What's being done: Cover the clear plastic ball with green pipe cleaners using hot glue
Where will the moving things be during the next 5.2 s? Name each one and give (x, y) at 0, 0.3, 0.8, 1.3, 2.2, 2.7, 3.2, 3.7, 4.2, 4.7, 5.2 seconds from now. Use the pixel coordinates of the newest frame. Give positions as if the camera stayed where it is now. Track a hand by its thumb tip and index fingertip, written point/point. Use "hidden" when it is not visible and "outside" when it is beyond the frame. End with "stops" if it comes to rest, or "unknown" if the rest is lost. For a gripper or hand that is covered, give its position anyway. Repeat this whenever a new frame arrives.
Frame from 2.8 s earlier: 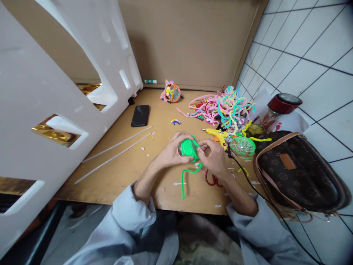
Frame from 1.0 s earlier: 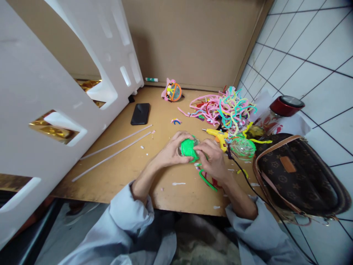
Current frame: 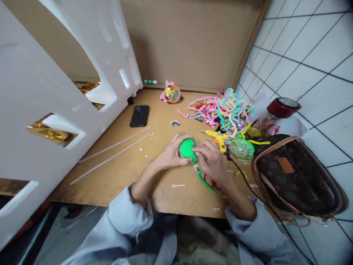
right hand: (197, 151)/(192, 153) (197, 152)/(192, 153) (197, 152)/(191, 154) (197, 152)/(191, 154) (198, 152)/(192, 153) (197, 153)/(191, 154) (197, 152)/(191, 155) (197, 153)/(191, 154) (197, 152)/(192, 154) (201, 145)/(203, 150) (202, 148)/(202, 154)

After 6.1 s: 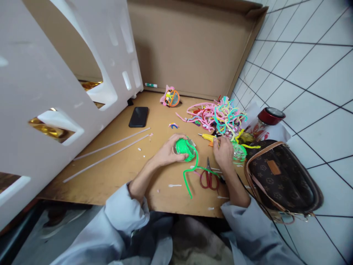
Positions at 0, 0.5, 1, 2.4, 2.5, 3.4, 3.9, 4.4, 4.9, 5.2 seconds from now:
right hand: (215, 140)/(214, 141) (211, 143)/(221, 138) (213, 140)/(223, 134) (205, 143)/(210, 143) (205, 143)/(210, 142) (206, 143)/(212, 143) stops

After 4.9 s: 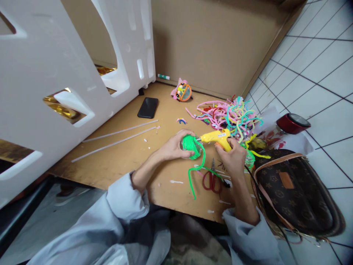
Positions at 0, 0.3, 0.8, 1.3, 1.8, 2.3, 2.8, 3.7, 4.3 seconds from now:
yellow hot glue gun: (218, 137) (218, 137) (218, 137) (222, 136) (223, 136) (222, 136) (219, 141) (220, 144) (220, 144)
right hand: (217, 144)/(221, 143) (217, 144)/(221, 143) (217, 144)/(222, 143) (220, 142)/(226, 139) (221, 142)/(228, 140) (223, 145)/(223, 145) (223, 144)/(222, 143) (206, 149)/(197, 148) (205, 150)/(195, 149)

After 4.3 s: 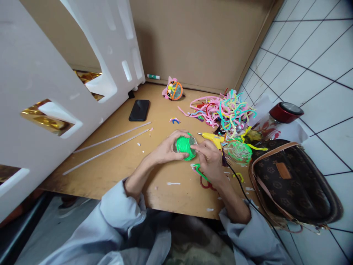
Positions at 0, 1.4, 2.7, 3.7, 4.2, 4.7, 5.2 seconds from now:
left hand: (188, 156)/(190, 139) (190, 146)/(188, 138) (190, 150)/(188, 140) stops
right hand: (198, 149)/(189, 148) (195, 149)/(190, 154) (199, 150)/(190, 142) (198, 152)/(188, 142) (198, 152)/(186, 145) (199, 151)/(188, 146) (199, 147)/(197, 152)

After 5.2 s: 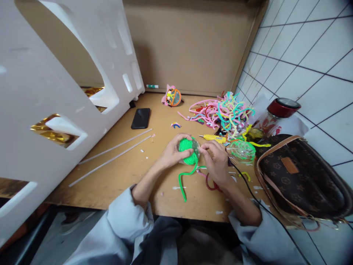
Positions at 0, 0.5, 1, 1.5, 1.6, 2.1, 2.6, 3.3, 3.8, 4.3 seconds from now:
right hand: (201, 147)/(200, 153) (203, 146)/(207, 159) (204, 149)/(196, 150) (202, 152)/(195, 134) (201, 152)/(193, 135) (200, 153)/(191, 138) (201, 153)/(194, 136) (201, 154)/(192, 138) (205, 150)/(202, 133) (200, 154)/(195, 137)

